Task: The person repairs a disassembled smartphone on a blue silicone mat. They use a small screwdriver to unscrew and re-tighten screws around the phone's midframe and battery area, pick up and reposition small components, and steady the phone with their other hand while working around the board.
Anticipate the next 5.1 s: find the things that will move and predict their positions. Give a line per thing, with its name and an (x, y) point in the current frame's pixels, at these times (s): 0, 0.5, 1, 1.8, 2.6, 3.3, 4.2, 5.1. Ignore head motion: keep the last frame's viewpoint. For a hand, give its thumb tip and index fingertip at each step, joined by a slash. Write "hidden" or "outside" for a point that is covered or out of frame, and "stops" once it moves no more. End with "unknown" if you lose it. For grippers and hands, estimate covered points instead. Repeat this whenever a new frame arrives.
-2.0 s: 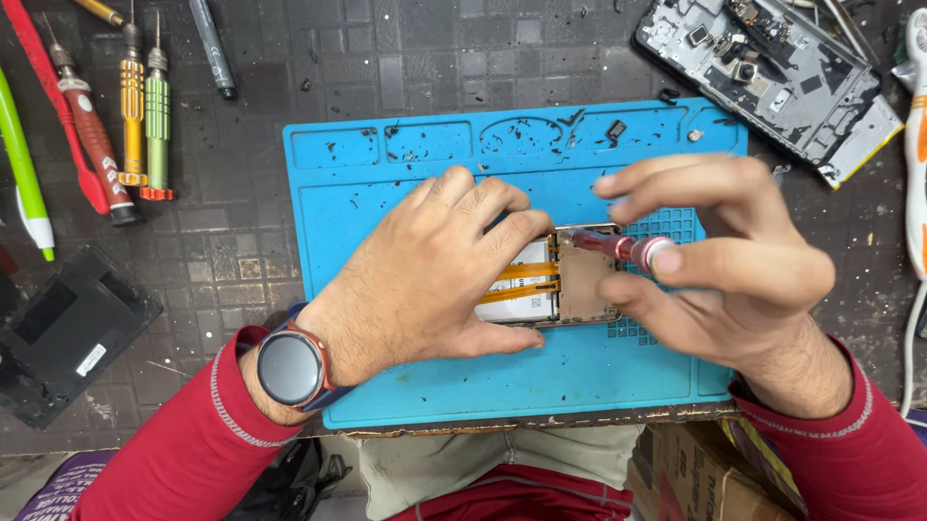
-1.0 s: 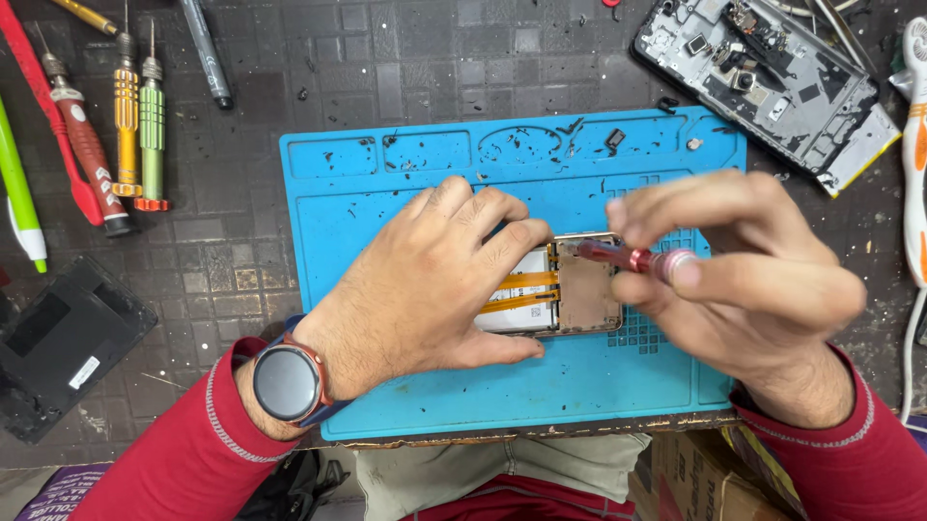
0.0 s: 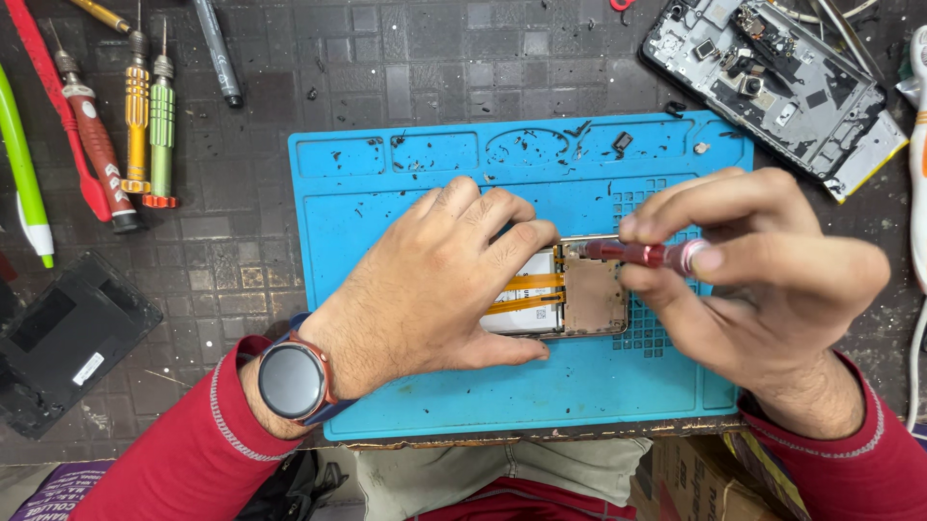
red precision screwdriver: (637, 253) (652, 238) (667, 238) (726, 256) (683, 276) (678, 293) (659, 276) (686, 274)
left hand: (532, 357)/(543, 235) (546, 295)/(548, 242) (560, 268)/(553, 241) (523, 207)/(505, 194) (385, 156)/(370, 151) (371, 170)/(355, 153) (510, 271)/(492, 246) (511, 270)/(494, 244)
right hand: (633, 253)/(703, 242) (672, 235)/(768, 210) (691, 224)/(784, 206) (735, 243)/(831, 224) (680, 275)/(765, 260) (676, 298)/(730, 311) (656, 295)/(705, 278) (695, 271)/(734, 267)

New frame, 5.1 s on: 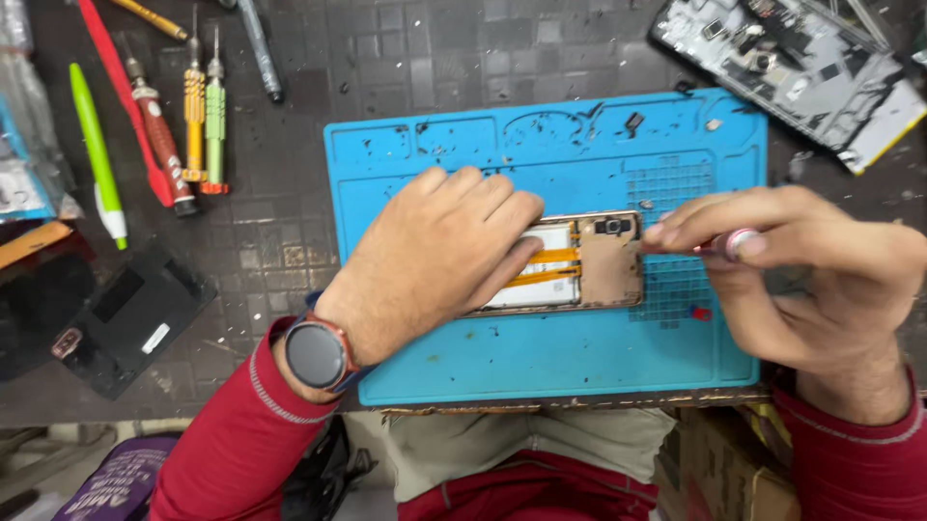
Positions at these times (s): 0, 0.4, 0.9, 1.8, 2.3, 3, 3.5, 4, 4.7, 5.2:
red precision screwdriver: (695, 246) (695, 242) (680, 254) (706, 247) (691, 252) (701, 243) (704, 270) (704, 316) (683, 315) (681, 316)
left hand: (529, 249)/(513, 225) (532, 249)/(516, 221) (531, 248)/(515, 222) (531, 248)/(514, 225) (532, 247)/(512, 226) (530, 244)/(515, 223) (568, 279)/(566, 252) (464, 184)/(449, 174) (398, 162)/(396, 151) (398, 159)/(392, 157)
right hand: (704, 243)/(740, 236) (709, 249)/(756, 228) (689, 268)/(729, 258) (709, 256)/(777, 243) (701, 257)/(784, 239) (723, 233)/(798, 210) (724, 254)/(806, 226) (708, 306)/(777, 294) (683, 312)/(793, 312) (679, 308)/(780, 314)

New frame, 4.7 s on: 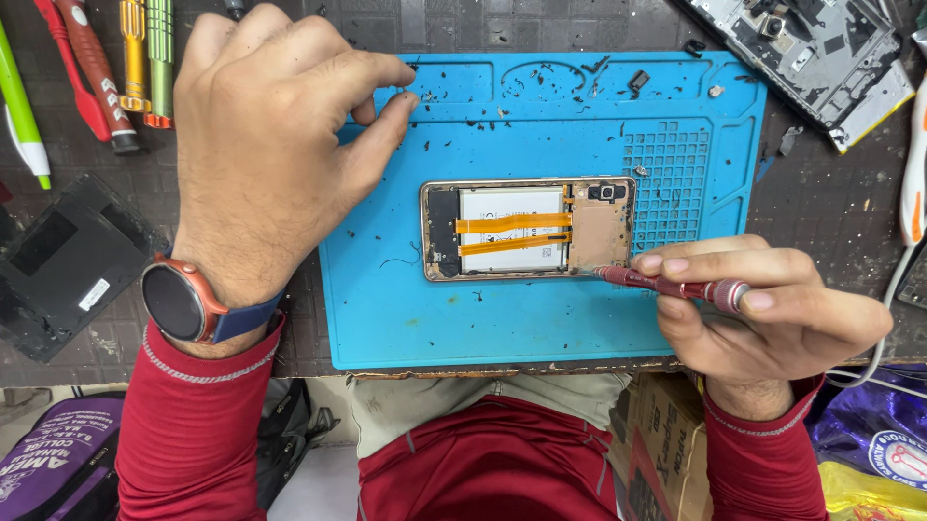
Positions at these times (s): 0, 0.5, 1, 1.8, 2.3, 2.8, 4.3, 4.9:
red precision screwdriver: (666, 285) (665, 286) (633, 308) (628, 302) (618, 308) (631, 305) (618, 283) (612, 274)
left hand: (384, 106)/(384, 93) (384, 103)/(378, 100) (378, 110)/(372, 105) (357, 99)/(352, 89) (419, 138)/(407, 109) (529, 286)/(547, 172) (518, 271)/(536, 158) (522, 274)/(538, 154)
right hand: (666, 282)/(773, 286) (663, 278)/(762, 287) (618, 328)/(681, 335) (607, 316)/(667, 322) (607, 323)/(654, 332) (605, 331)/(670, 333) (594, 299)/(651, 301) (614, 284)/(654, 282)

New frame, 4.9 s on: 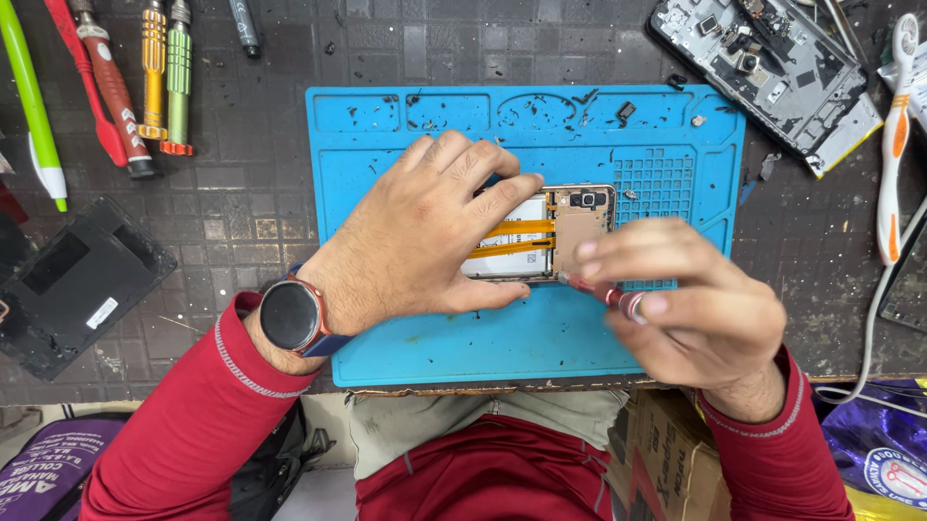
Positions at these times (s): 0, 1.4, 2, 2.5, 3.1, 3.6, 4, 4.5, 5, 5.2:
red precision screwdriver: (605, 294) (611, 300) (610, 298) (622, 279) (638, 289) (682, 248) (667, 253) (670, 253) (641, 257) (640, 261)
left hand: (519, 294)/(534, 180) (448, 232)/(447, 194) (513, 246)/(493, 230) (513, 248)/(492, 234) (531, 275)/(531, 229) (542, 279)/(538, 270) (547, 286)/(537, 277) (562, 277)/(541, 261) (420, 137)/(402, 131) (375, 120)/(364, 113)
right hand: (607, 304)/(645, 301) (597, 324)/(649, 313) (609, 311)/(661, 301) (618, 286)/(672, 279) (655, 279)/(723, 260) (700, 246)/(783, 238) (681, 253)/(768, 245) (680, 251)/(765, 240) (658, 254)/(737, 236) (646, 261)/(732, 244)

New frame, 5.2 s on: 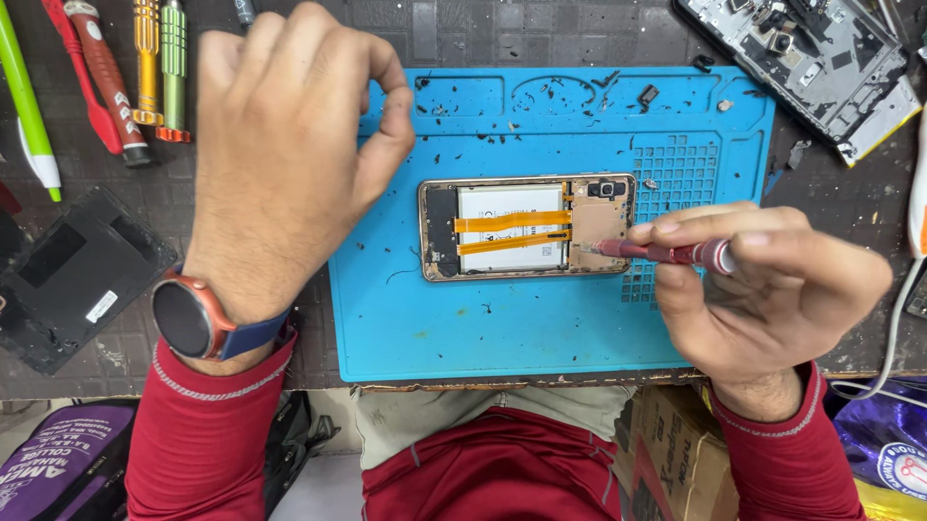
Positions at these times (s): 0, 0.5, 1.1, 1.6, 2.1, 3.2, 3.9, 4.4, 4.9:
red precision screwdriver: (660, 253) (650, 268) (646, 273) (641, 272) (650, 258) (646, 255) (646, 253) (644, 268) (651, 254)
left hand: (382, 103)/(370, 96) (358, 100)/(351, 96) (359, 94)/(356, 93) (452, 155)/(435, 118) (536, 297)/(553, 179) stops
right hand: (667, 254)/(762, 236) (636, 269)/(718, 270) (629, 280)/(717, 283) (628, 280)/(693, 277) (656, 263)/(727, 248) (663, 256)/(732, 243) (656, 272)/(716, 254) (633, 278)/(702, 265) (653, 267)/(738, 250)

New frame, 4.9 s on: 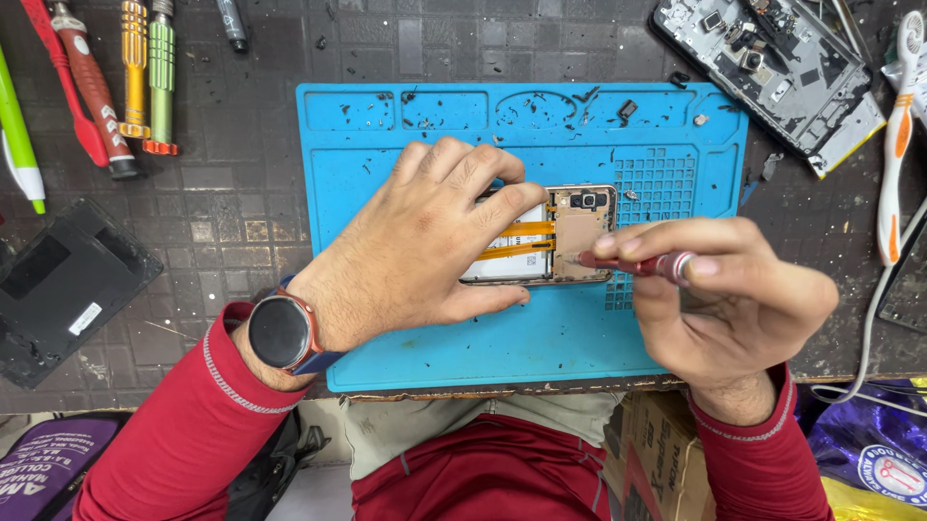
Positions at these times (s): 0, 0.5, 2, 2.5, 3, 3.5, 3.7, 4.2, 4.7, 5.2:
red precision screwdriver: (632, 263) (637, 260) (694, 236) (693, 225) (688, 221) (661, 229) (653, 222) (651, 223) (631, 228) (640, 220)
left hand: (520, 299)/(536, 192) (518, 301)/(534, 196) (528, 252)/(523, 254) (535, 257)/(529, 261) (419, 151)/(399, 157) (304, 122)/(304, 126) (304, 121)/(309, 122) (325, 136)/(342, 129) (494, 202)/(513, 196) (531, 220)/(530, 206)
right hand: (633, 276)/(713, 260) (651, 267)/(722, 256) (709, 225)/(784, 231) (699, 222)/(781, 214) (691, 221)/(775, 203) (667, 229)/(748, 212) (660, 225)/(746, 212) (653, 226)/(744, 222) (620, 236)/(708, 228) (653, 211)/(734, 212)

